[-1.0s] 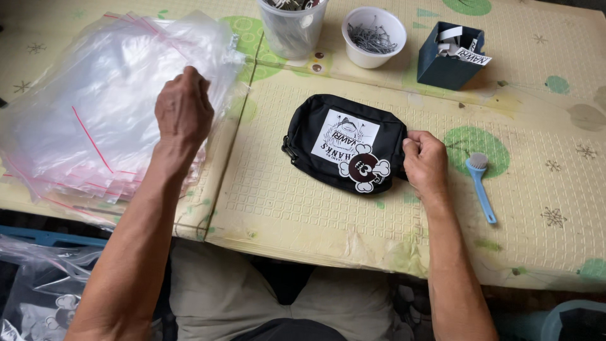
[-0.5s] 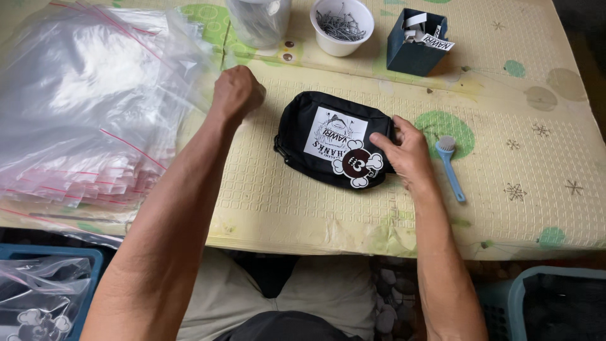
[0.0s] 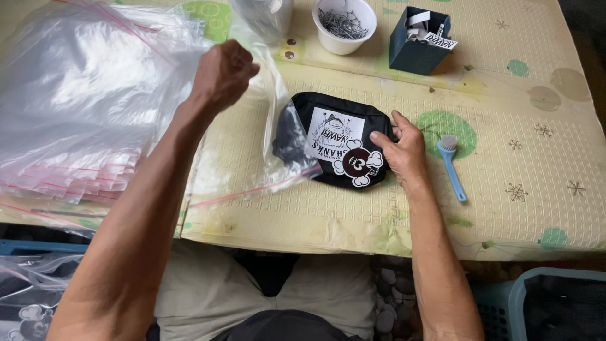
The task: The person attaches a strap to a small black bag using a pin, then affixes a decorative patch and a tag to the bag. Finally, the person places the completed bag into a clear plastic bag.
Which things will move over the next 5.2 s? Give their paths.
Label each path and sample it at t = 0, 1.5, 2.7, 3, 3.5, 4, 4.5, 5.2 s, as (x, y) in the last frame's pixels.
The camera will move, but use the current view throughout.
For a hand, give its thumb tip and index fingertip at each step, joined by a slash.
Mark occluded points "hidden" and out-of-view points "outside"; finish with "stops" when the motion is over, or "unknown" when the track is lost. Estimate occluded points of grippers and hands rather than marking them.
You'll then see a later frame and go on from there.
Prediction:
small black bag with white patch and skull tag: (333, 139) (419, 135) (366, 161) (365, 160) (372, 156) (372, 156) (373, 160) (345, 144)
clear plastic zip bag: (241, 134) (266, 112) (261, 109) (259, 108) (253, 111) (255, 112) (263, 113) (254, 120)
left hand: (257, 66)/(252, 64) (314, 126)/(322, 133) (303, 151)/(334, 100) (294, 142)/(321, 122) (260, 152)/(291, 128) (274, 172)/(297, 127) (304, 153)/(315, 130) (293, 164)/(311, 122)
right hand: (372, 135)/(395, 111) (474, 138)/(479, 119) (405, 152)/(414, 138) (404, 152)/(414, 139) (411, 149)/(420, 136) (414, 149)/(422, 135) (420, 149)/(426, 133) (396, 126)/(400, 121)

